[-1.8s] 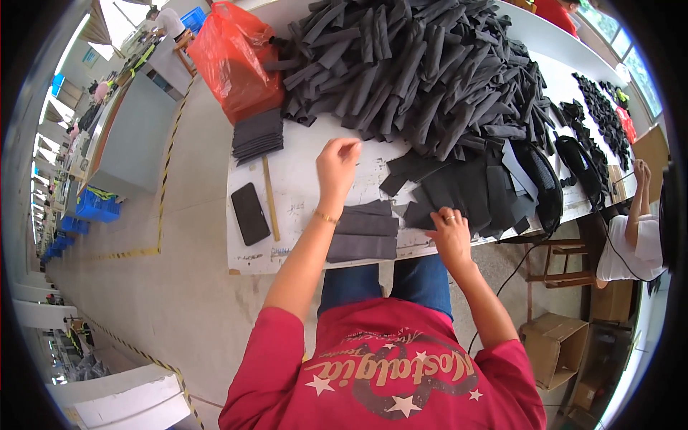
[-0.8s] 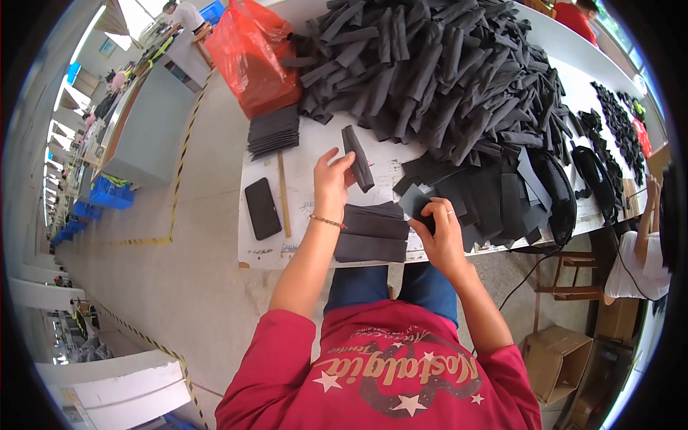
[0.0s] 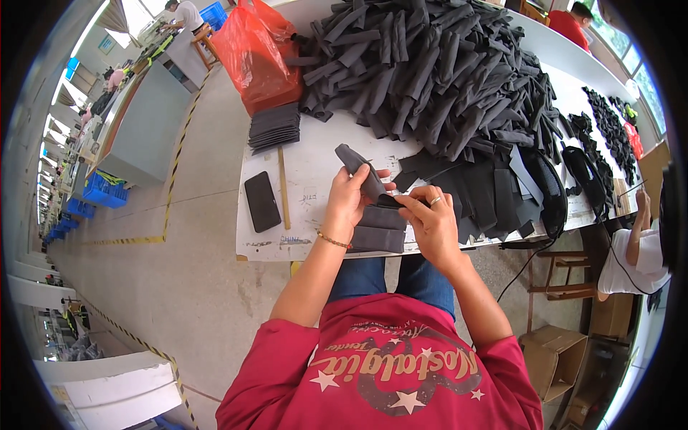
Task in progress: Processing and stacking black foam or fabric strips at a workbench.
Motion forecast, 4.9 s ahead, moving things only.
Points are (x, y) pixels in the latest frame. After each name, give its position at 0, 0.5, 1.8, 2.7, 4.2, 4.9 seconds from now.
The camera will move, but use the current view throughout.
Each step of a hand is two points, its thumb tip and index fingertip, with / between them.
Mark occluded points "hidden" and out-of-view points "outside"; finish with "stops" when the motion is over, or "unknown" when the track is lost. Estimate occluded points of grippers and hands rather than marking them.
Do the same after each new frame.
dark gray fabric sleeve: (360, 172) (361, 176) (334, 181) (353, 183) (343, 183) (332, 183)
black flat insert strip: (398, 201) (406, 192) (379, 205) (393, 196) (387, 193) (376, 208)
left hand: (365, 164)/(369, 165) (361, 165)/(365, 166) (340, 171)/(357, 167) (389, 216)/(393, 197) (343, 171)/(360, 170) (360, 185)/(379, 185)
right hand: (405, 213)/(402, 197) (404, 207)/(404, 184) (387, 225)/(388, 216) (377, 204)/(382, 190) (409, 205)/(405, 191) (375, 228)/(378, 213)

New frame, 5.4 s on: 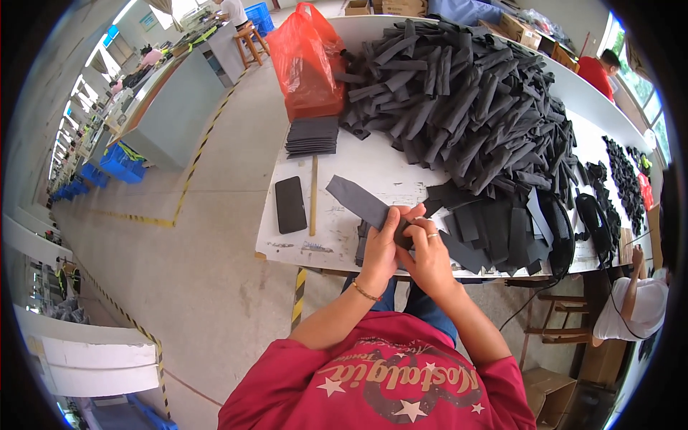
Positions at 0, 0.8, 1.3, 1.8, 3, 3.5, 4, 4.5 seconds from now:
dark gray fabric sleeve: (367, 206) (373, 212) (373, 210) (385, 216) (401, 228) stops
dark gray fabric sleeve: hidden hidden hidden hidden hidden (390, 113) (373, 138) (391, 159)
black flat insert strip: hidden hidden hidden hidden hidden (443, 250) (442, 252) (453, 219)
left hand: (390, 209)/(407, 210) (382, 201)/(395, 194) (378, 196)/(395, 189) (370, 195)/(381, 187) (364, 169)/(365, 167) (399, 130)/(393, 122) (368, 146)/(375, 152) (391, 167)/(398, 165)
right hand: (403, 249)/(408, 236) (412, 242)/(417, 238) (403, 240)/(412, 235) (418, 222)/(423, 221) (415, 245)/(427, 230) (448, 264)/(455, 246) (450, 265)/(451, 259) (448, 229)/(458, 226)

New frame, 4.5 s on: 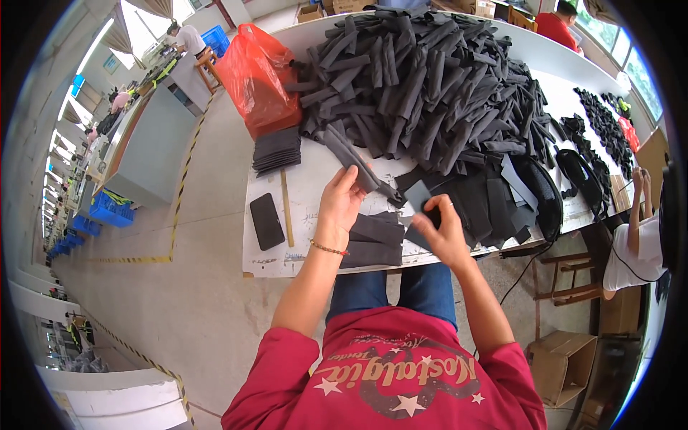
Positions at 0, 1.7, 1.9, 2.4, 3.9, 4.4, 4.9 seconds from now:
dark gray fabric sleeve: (350, 158) (345, 183) (338, 190) (336, 198) (355, 207) (355, 207) (352, 212)
black flat insert strip: (424, 204) (395, 213) (389, 213) (378, 221) hidden hidden hidden
left hand: (351, 166)/(359, 162) (377, 187)/(393, 186) (365, 191)/(380, 185) (355, 192)/(370, 190) (353, 198)/(369, 190) (353, 198)/(370, 189) (342, 197)/(361, 186)
right hand: (420, 215)/(430, 210) (398, 232)/(404, 215) (393, 230)/(399, 217) (385, 232)/(389, 218) (392, 236)/(393, 230) (390, 235)/(393, 229) (403, 219)/(403, 215)

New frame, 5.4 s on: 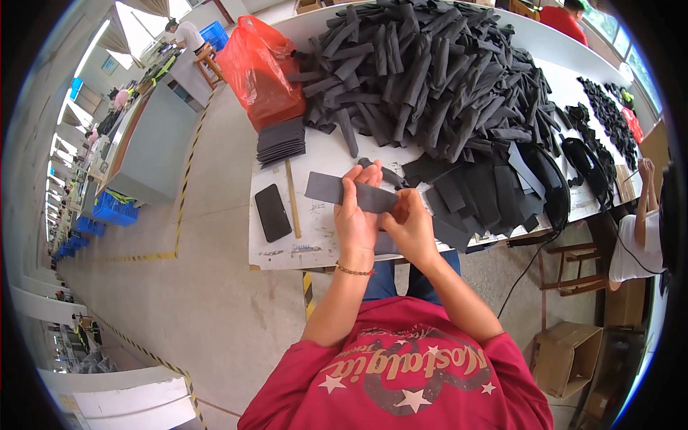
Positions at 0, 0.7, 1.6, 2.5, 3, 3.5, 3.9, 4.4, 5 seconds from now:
dark gray fabric sleeve: (353, 192) (350, 198) (345, 214) (375, 214) stops
dark gray fabric sleeve: (386, 174) (386, 174) (386, 174) (386, 174) (387, 176) (347, 146) (348, 173) (351, 175) (357, 178)
black flat insert strip: hidden hidden hidden hidden (431, 229) (435, 236) (406, 202) (393, 198) (397, 189)
left hand: (343, 177)/(360, 167) (346, 185)/(359, 173) (317, 191)/(327, 186) (370, 211)/(362, 196) (376, 160)/(383, 157) (347, 160)/(343, 160) (353, 166)/(352, 167) (361, 164)/(365, 167) (368, 169)/(374, 172)
right hand: (386, 214)/(397, 199) (381, 205)/(387, 204) (388, 210)/(389, 215) (414, 224)/(420, 228) (441, 242)/(443, 228) (456, 215)/(455, 205) (405, 217)/(418, 205) (401, 210)/(401, 193) (408, 199)/(405, 186)

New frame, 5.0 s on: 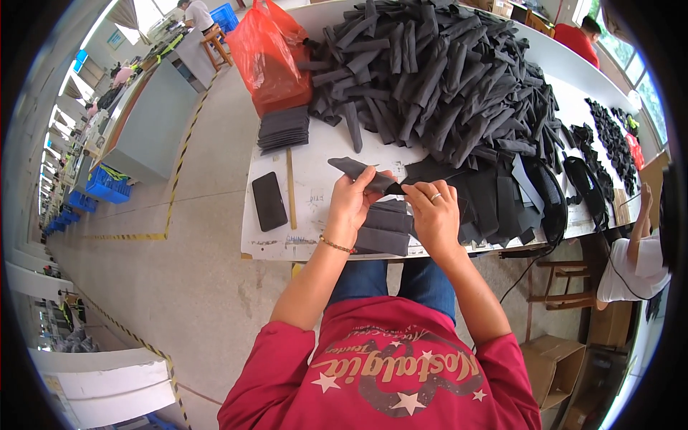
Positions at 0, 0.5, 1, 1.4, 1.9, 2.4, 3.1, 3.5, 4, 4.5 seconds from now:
dark gray fabric sleeve: (361, 174) (355, 168) (344, 181) (331, 185) (340, 187) (353, 191) (352, 193) stops
black flat insert strip: (400, 189) (398, 186) (391, 211) (387, 205) (387, 211) hidden hidden hidden hidden hidden
left hand: (372, 166)/(377, 169) (385, 176)/(380, 170) (384, 184)/(393, 181) (364, 176)/(373, 173) (374, 186)/(385, 184) (357, 174)/(373, 166) (365, 179)/(380, 172) (339, 166)/(350, 161) (336, 162)/(348, 158) (347, 169)/(361, 166)
right hand: (410, 200)/(408, 187) (402, 199)/(401, 177) (387, 219)/(393, 202) (397, 225)/(402, 212) (389, 224)/(392, 216) (398, 219)/(401, 214) (393, 225)/(395, 221) (389, 234)/(393, 230) (400, 230)/(403, 228) (396, 225)/(401, 222)

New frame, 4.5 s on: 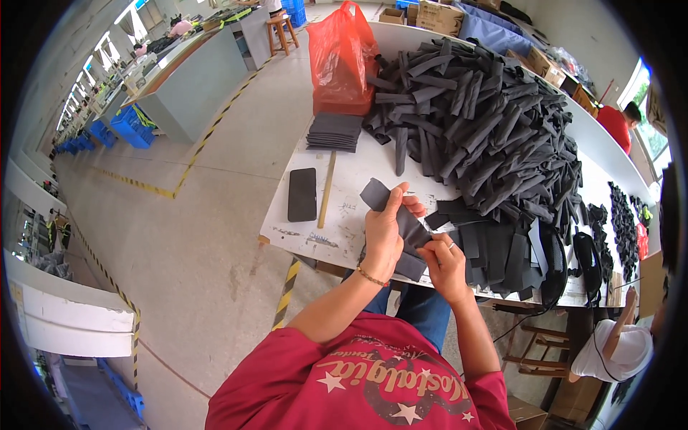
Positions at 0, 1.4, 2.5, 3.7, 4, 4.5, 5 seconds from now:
dark gray fabric sleeve: (397, 214) (400, 215) (419, 207) (406, 211) (404, 219) (394, 251) (405, 236)
left hand: (396, 187)/(407, 188) (366, 181)/(385, 177) (412, 231)/(413, 237) (402, 221)/(403, 228) (402, 225)/(398, 233) (370, 235)/(366, 239) (373, 177)/(369, 180)
right hand: (422, 250)/(428, 248) (432, 219)/(428, 223) (434, 231)/(425, 233) (428, 234)/(421, 236) (427, 235)/(422, 238) (419, 255)/(421, 251) (440, 278)/(448, 270)

